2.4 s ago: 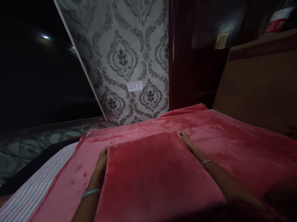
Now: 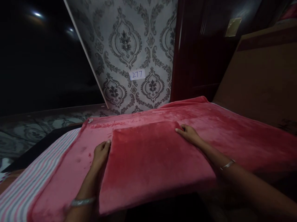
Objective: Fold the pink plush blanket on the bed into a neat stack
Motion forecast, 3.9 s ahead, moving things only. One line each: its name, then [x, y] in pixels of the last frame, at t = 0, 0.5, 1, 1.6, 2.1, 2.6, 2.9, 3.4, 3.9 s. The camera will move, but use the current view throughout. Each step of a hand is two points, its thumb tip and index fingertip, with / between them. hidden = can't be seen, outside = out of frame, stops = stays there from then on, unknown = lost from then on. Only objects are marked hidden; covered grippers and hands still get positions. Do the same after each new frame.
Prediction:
small folded pink plush blanket: [150, 158] [150, 158] [151, 158] [149, 156] [151, 158] [152, 157] [152, 157] [151, 157] [151, 151]
left hand: [113, 141]/[113, 145] [113, 143]/[114, 146] [114, 158]/[112, 160] [109, 183]/[108, 181] [102, 173]/[100, 169] [140, 137]/[134, 130] [134, 136]/[128, 131] [117, 135]/[114, 136] [114, 122]/[111, 123]
right hand: [175, 129]/[181, 132] [179, 131]/[183, 136] [186, 144]/[190, 148] [201, 163]/[203, 164] [201, 150]/[198, 145] [155, 131]/[155, 125] [158, 129]/[158, 126] [168, 124]/[170, 122] [172, 114]/[174, 115]

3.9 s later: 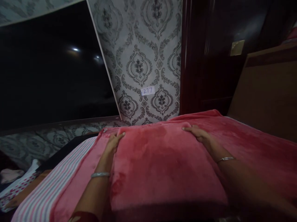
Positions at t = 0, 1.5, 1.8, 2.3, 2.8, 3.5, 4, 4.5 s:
small folded pink plush blanket: [160, 163] [160, 156] [161, 156] [161, 156] [156, 157] [154, 157] [155, 157] [151, 157]
left hand: [128, 132]/[125, 133] [123, 170]/[119, 170] [141, 149]/[138, 140] [157, 147]/[150, 139] [130, 133]/[127, 134] [131, 136]/[129, 136] [130, 133]/[128, 134] [130, 129]/[129, 130]
right hand: [182, 127]/[184, 128] [208, 165]/[212, 172] [181, 140]/[180, 131] [167, 142]/[168, 135] stops

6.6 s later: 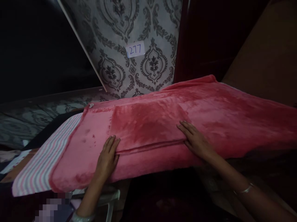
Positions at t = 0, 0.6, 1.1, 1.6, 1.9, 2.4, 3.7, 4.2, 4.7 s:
small folded pink plush blanket: [148, 126] [146, 111] [152, 120] [147, 125] stops
left hand: [115, 152]/[119, 139] [87, 126]/[85, 117] [80, 83]/[78, 78] [104, 145]/[109, 141] [110, 146]/[113, 141] [147, 130]/[142, 117] unknown
right hand: [186, 138]/[177, 125] [205, 107]/[199, 97] [198, 62]/[196, 58] [193, 129]/[186, 128] [189, 131]/[183, 126] [150, 127]/[149, 116] [150, 126]/[149, 116] [153, 115]/[152, 109] [150, 107]/[150, 102]

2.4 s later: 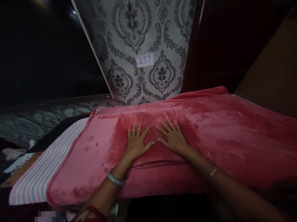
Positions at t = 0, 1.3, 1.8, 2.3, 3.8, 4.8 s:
right hand: [157, 138]/[157, 126] [157, 137]/[156, 126] [161, 127]/[159, 119] [157, 117]/[157, 111] [158, 119]/[158, 114] [171, 150]/[168, 139]

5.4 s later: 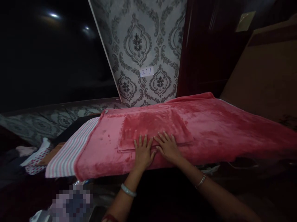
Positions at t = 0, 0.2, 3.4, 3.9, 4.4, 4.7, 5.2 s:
small folded pink plush blanket: [153, 129] [153, 129] [149, 131] [149, 134] [148, 134] [145, 132] [145, 132]
left hand: [155, 149]/[152, 138] [155, 150]/[153, 140] [121, 127]/[121, 122] [121, 143]/[117, 136] [117, 139]/[111, 134] [141, 127]/[137, 119] [141, 130]/[138, 124]
right hand: [157, 146]/[154, 137] [157, 148]/[154, 140] [174, 122]/[176, 118] unknown

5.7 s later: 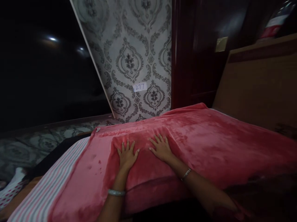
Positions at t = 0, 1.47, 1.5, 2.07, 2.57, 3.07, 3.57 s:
small folded pink plush blanket: [143, 157] [147, 158] [147, 158] [145, 155] [147, 157] [147, 157] [150, 160]
left hand: [138, 150]/[134, 142] [134, 148]/[130, 140] [132, 147]/[129, 140] [116, 140]/[114, 144] [115, 142]/[113, 145] [110, 172]/[108, 173] [112, 182]/[103, 170]
right hand: [150, 148]/[150, 139] [171, 133]/[171, 135] [170, 132]/[171, 135] [165, 127]/[165, 125] [168, 130]/[167, 130] [183, 155]/[185, 157] [190, 166]/[188, 151]

